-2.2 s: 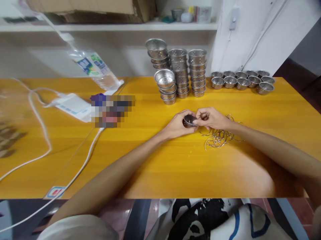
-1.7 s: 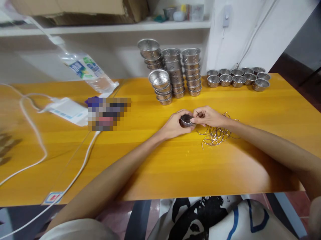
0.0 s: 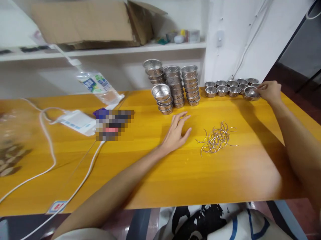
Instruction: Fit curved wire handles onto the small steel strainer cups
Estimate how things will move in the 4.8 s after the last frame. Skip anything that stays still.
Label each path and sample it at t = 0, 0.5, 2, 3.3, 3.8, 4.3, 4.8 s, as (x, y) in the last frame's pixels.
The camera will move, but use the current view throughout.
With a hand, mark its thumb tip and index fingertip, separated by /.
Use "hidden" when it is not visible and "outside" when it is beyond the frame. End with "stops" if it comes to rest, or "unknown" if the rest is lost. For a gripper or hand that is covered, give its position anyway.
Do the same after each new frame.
small steel strainer cup: (252, 93) (245, 95) stops
small steel strainer cup: (161, 93) (161, 93) (154, 86) (190, 124) (195, 130) stops
small steel strainer cup: hidden hidden (156, 92) (184, 111) stops
curved wire handle: hidden hidden hidden (199, 120) (195, 121) (195, 122) (192, 123)
left hand: (189, 128)/(191, 116) (189, 128)/(191, 118) (158, 90)/(153, 94) (192, 132)/(187, 121) (197, 139)/(192, 123) (198, 139)/(194, 128) (198, 138)/(196, 128)
right hand: (253, 91)/(255, 88) (248, 94)/(249, 93) (204, 133)/(203, 135) (204, 121)/(201, 123) (197, 122)/(196, 124) (196, 123)/(197, 126) (191, 123)/(192, 126)

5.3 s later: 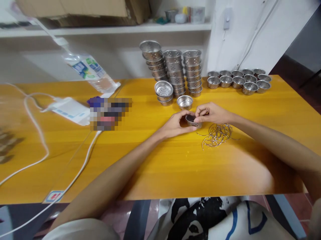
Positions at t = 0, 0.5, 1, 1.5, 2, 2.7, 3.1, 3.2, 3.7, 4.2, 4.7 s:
right hand: (193, 123)/(197, 120) (192, 125)/(196, 121) (192, 126)/(198, 123) (191, 125)/(197, 123) (191, 124)/(197, 121) (189, 122)/(196, 120) (191, 121)/(197, 119) (191, 122)/(197, 119) (193, 124)/(196, 120) (196, 125)/(197, 120) (193, 117)/(197, 107)

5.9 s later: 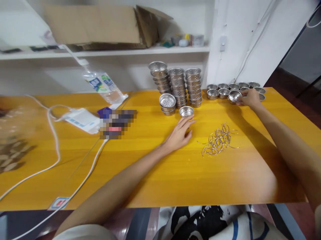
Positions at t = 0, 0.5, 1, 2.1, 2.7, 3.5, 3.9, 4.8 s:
small steel strainer cup: (187, 112) (187, 112) (187, 112) (198, 131) (196, 131) (192, 132) stops
curved wire handle: hidden hidden hidden (199, 123) (193, 128) (194, 130) (194, 130) (197, 127)
left hand: (190, 130)/(197, 122) (190, 131)/(198, 124) (182, 126)/(185, 115) (198, 141)/(193, 123) (197, 139)/(197, 129) (196, 141)/(197, 130) (195, 141)/(196, 130) (196, 140)/(196, 127)
right hand: (240, 99)/(239, 96) (239, 100)/(238, 96) (218, 113)/(215, 115) (201, 123)/(200, 127) (195, 131)/(192, 131) (194, 135)/(198, 131) (193, 136)/(198, 133) (195, 130)/(196, 121)

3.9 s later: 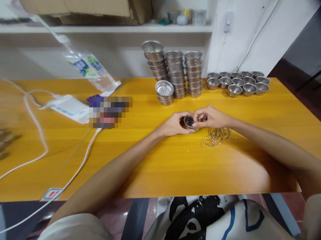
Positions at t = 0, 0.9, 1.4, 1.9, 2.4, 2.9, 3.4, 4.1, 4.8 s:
small steel strainer cup: (190, 122) (192, 121) (220, 89) (221, 90) stops
small steel strainer cup: (165, 89) (165, 89) (165, 89) (165, 89) (165, 89) (165, 89) (164, 93) (199, 119) (199, 124)
curved wire handle: hidden hidden hidden hidden hidden (225, 118) (222, 118) (226, 109) (198, 109)
left hand: (194, 132)/(195, 122) (195, 132)/(195, 118) (193, 123)/(193, 106) (192, 123)/(193, 109) (184, 117)/(189, 112) (164, 102)/(164, 96) (170, 100)/(161, 98) (200, 128)/(196, 119) (200, 134)/(194, 116)
right hand: (192, 127)/(197, 124) (194, 121)/(195, 112) (225, 86)/(221, 82) (226, 85)/(224, 82) (224, 83)/(221, 81) (230, 116)/(225, 115) (227, 113)/(223, 116) (230, 103)/(228, 106) (205, 105)/(206, 107)

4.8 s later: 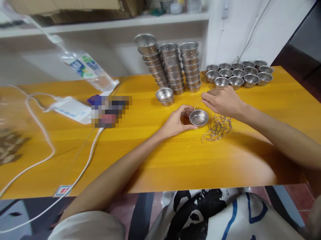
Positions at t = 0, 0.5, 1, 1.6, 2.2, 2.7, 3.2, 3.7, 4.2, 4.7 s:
small steel strainer cup: (199, 119) (198, 117) (197, 117) (197, 117) (194, 116) (192, 117) stops
curved wire handle: (197, 104) (197, 101) (197, 103) (196, 106) (195, 111) (195, 114) stops
left hand: (199, 129)/(193, 111) (196, 125)/(189, 108) (195, 124)/(190, 112) (196, 122)/(196, 113) (200, 123)/(196, 113) (196, 125)/(196, 114) stops
right hand: (203, 99)/(205, 101) (207, 97)/(205, 102) (207, 100)/(204, 105) (198, 107)/(199, 109) (198, 114)/(197, 115) (196, 118)/(200, 119) (196, 120)/(200, 120) (196, 121)/(200, 121) (196, 119)/(199, 119) (196, 118)/(200, 118)

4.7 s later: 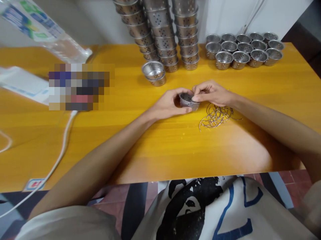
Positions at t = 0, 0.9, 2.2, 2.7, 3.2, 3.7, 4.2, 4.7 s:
small steel strainer cup: (189, 101) (200, 83) hidden (210, 55) (207, 61) (207, 62) (206, 61) (203, 58)
curved wire handle: (192, 97) (204, 78) hidden hidden hidden hidden hidden hidden
left hand: (194, 112)/(193, 98) (192, 100)/(185, 72) (182, 97)/(186, 88) (182, 99)/(187, 90) (182, 100)/(188, 92) (183, 100)/(189, 93) stops
right hand: (193, 101)/(198, 102) (199, 75)/(202, 73) unknown

